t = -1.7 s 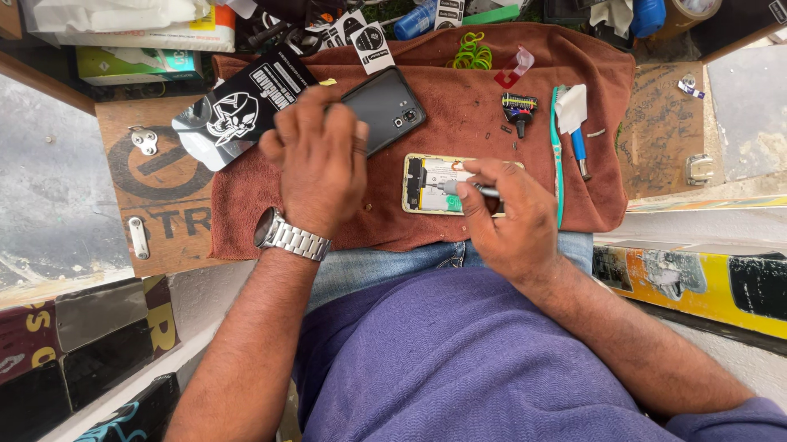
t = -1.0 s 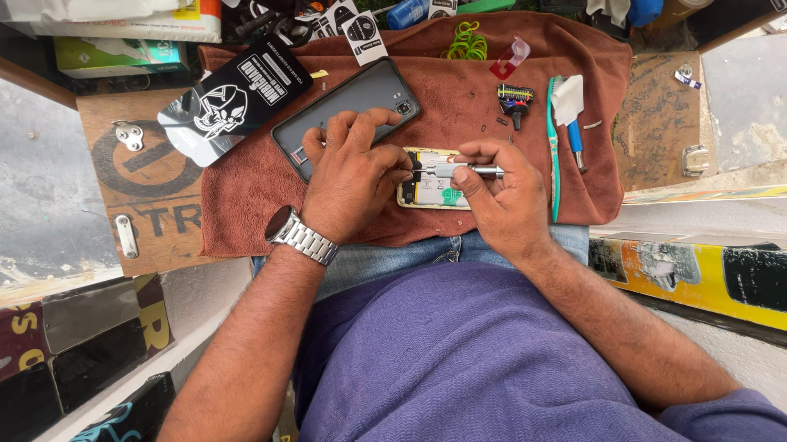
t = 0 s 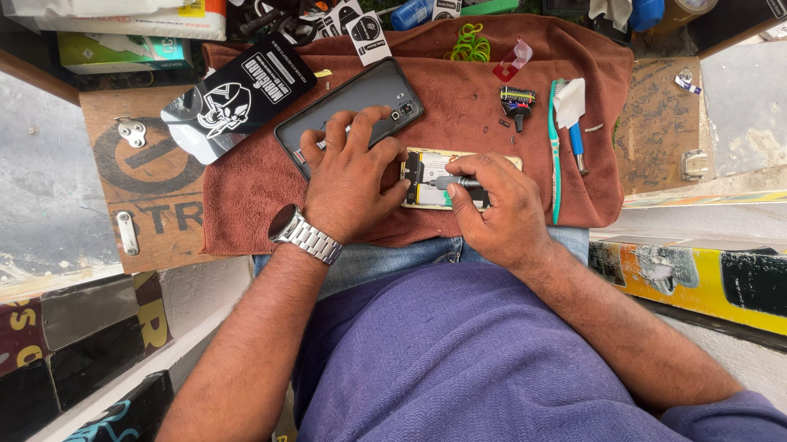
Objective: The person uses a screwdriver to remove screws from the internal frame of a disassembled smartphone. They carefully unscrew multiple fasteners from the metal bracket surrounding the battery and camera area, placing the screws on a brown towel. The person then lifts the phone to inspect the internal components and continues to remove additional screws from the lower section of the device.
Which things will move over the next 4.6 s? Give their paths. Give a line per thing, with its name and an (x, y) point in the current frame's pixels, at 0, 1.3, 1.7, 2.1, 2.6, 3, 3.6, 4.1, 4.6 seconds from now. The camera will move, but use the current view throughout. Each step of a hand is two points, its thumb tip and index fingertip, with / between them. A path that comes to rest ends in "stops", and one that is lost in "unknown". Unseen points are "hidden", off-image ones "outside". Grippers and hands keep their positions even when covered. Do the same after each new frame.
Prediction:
left hand: (402, 192)/(397, 163) (398, 185)/(397, 152) (399, 185)/(397, 152) (393, 177)/(398, 151) (401, 191)/(396, 164) (409, 223)/(410, 142) (414, 220)/(407, 146) stops
right hand: (451, 188)/(452, 169) (445, 194)/(442, 179) (440, 197)/(437, 180) (419, 201)/(399, 181) (407, 195)/(395, 156) (420, 204)/(390, 155) (413, 192)/(408, 143) (404, 191)/(395, 159) (407, 175)/(403, 157)

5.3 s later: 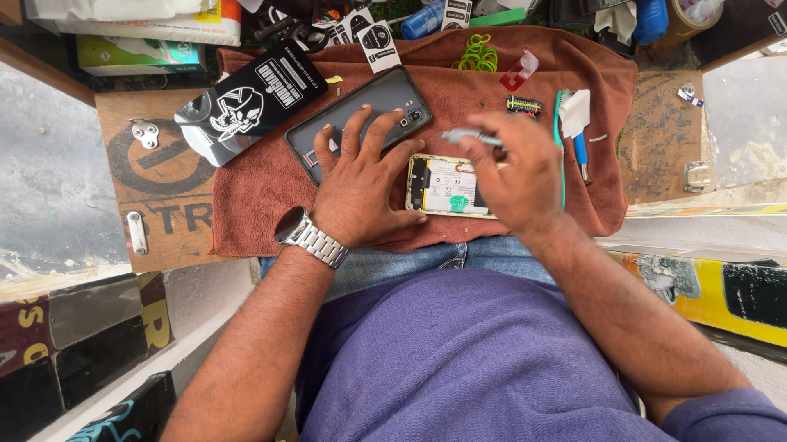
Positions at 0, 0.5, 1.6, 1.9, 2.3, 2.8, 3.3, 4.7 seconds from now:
opened smartphone with cream frame: (465, 188) (472, 188) (403, 148) (404, 148) (407, 171) (394, 160) (396, 162) (427, 163)
gray precision screwdriver: (475, 138) (489, 127) (501, 130) (499, 126) (497, 125) (495, 124) (498, 126) (514, 130)
left hand: (419, 225)/(417, 148) (462, 218)/(469, 160) (379, 144)/(424, 123) (363, 135)/(427, 114) (383, 151)/(450, 140) (344, 136)/(426, 132) (334, 136)/(429, 140) (430, 159)/(420, 126)
right hand: (465, 143)/(473, 127) (494, 142)/(498, 130) (505, 146)/(508, 130) (503, 142)/(506, 128) (500, 139)/(506, 125) (501, 141)/(505, 127) (500, 141)/(505, 126) (525, 141)/(532, 139)

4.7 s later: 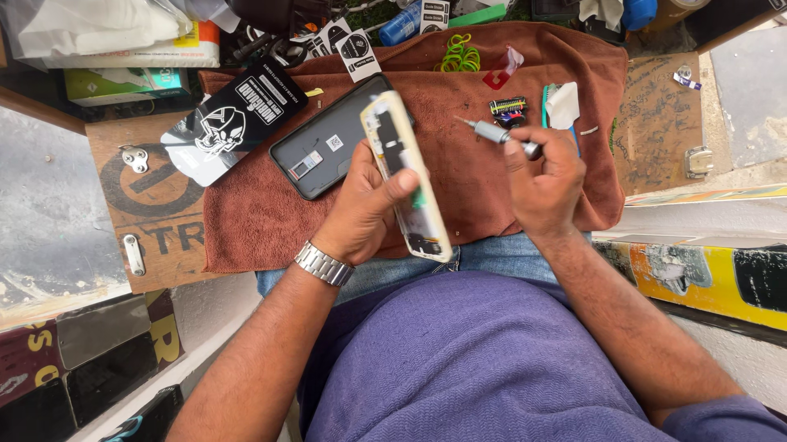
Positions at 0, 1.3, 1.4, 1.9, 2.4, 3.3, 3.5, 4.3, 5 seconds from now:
opened smartphone with cream frame: (407, 176) (382, 162) (384, 162) (390, 165) (395, 171) (403, 169) (404, 169) (384, 158) (387, 163)
gray precision screwdriver: (497, 134) (426, 252) (424, 252) (406, 251) (414, 256) (429, 254) (424, 250) (443, 241) (427, 252)
left hand: (406, 173)/(401, 138) (340, 137)/(402, 129) (343, 137)/(403, 132) (359, 140)/(409, 137) (381, 151)/(416, 151) (374, 145)/(423, 141) (380, 147)/(424, 146) (361, 144)/(390, 116) (351, 139)/(407, 135)
right hand: (509, 144)/(516, 142) (426, 273)/(414, 239) (420, 275)/(408, 241) (428, 278)/(408, 255) (434, 287)/(414, 261) (428, 274)/(427, 247) (434, 272)/(422, 257) (438, 250)/(430, 232) (431, 267)/(424, 251)

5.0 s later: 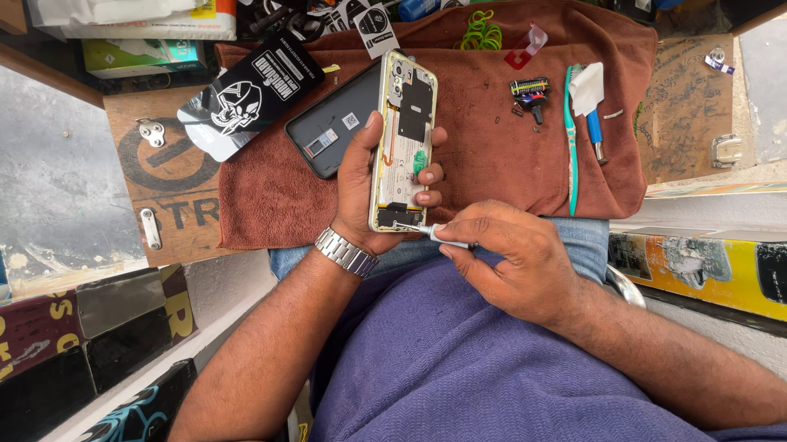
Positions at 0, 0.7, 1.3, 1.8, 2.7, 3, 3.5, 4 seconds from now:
opened smartphone with cream frame: (403, 142) (417, 148) (394, 136) (391, 129) (395, 133) (378, 132) (372, 126) (401, 135)
gray precision screwdriver: (443, 235) (442, 239) (465, 228) (462, 233) (455, 242) (463, 227) (470, 226) (457, 230)
left hand: (367, 116)/(425, 114) (399, 125)/(439, 127) (377, 127)/(394, 83) (344, 107)/(410, 96) (374, 133)/(407, 91) (362, 135)/(380, 80) (331, 114)/(385, 93) (392, 160)/(417, 96)
right hand: (445, 250)/(440, 234) (454, 264)/(437, 247) (453, 236)/(444, 220) (454, 248)/(447, 229) (449, 256)/(449, 232) (451, 241)/(444, 219) (462, 239)/(457, 214) (463, 251)/(444, 237)

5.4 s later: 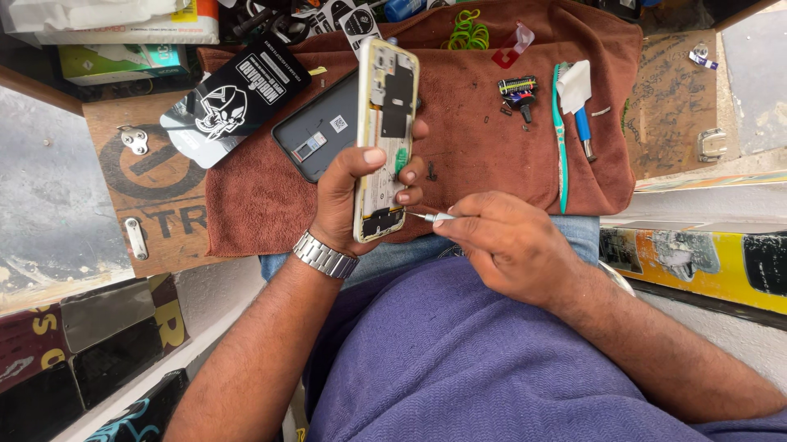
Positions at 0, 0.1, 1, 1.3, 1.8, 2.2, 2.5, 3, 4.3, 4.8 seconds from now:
opened smartphone with cream frame: (386, 140) (394, 143) (380, 142) (389, 148) (397, 150) (416, 163) (410, 158) (390, 145) (419, 192) (432, 200)
gray precision screwdriver: (445, 219) (444, 225) (463, 221) (431, 248) (434, 248) (439, 249) (435, 246) (453, 237) (485, 181) (504, 190)
left hand: (375, 154)/(409, 113) (385, 163)/(414, 119) (366, 144)/(403, 113) (371, 147)/(409, 119) (385, 151)/(418, 126) (419, 164)/(435, 141) (415, 159)/(427, 132) (398, 152)/(386, 97) (418, 232)/(456, 155) (440, 247)/(461, 162)
right hand: (459, 241)/(440, 225) (457, 250)/(436, 232) (452, 225)/(454, 209) (428, 265)/(426, 238) (433, 266)/(425, 240) (447, 276)/(432, 264) (444, 263)/(429, 249) (438, 246)/(440, 229) (497, 200)/(486, 188) (493, 198)/(497, 180)

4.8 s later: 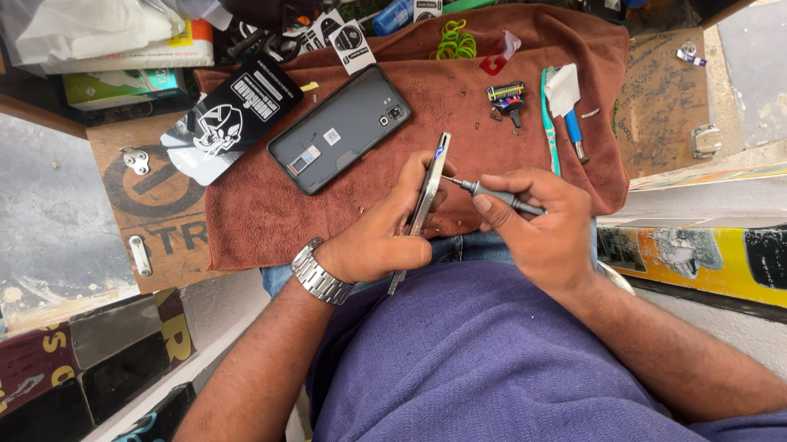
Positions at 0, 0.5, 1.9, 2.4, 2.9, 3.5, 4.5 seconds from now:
opened smartphone with cream frame: (422, 209) (401, 197) (404, 198) (405, 202) (406, 197) (406, 196) (403, 209)
gray precision screwdriver: (494, 195) (477, 191) (468, 188) (451, 196) (452, 198) (458, 203) (478, 167)
left hand: (430, 255)/(450, 170) (395, 191)/(440, 130) (413, 189)/(429, 127) (370, 141)/(448, 142) (374, 152)/(435, 171) (376, 155)/(437, 165) (409, 215)/(431, 128)
right hand: (483, 204)/(487, 186) (462, 196)/(467, 174) (458, 193)/(452, 176) (439, 206)/(437, 180) (444, 207)/(443, 188) (459, 207)/(451, 188) (484, 183)/(477, 168)

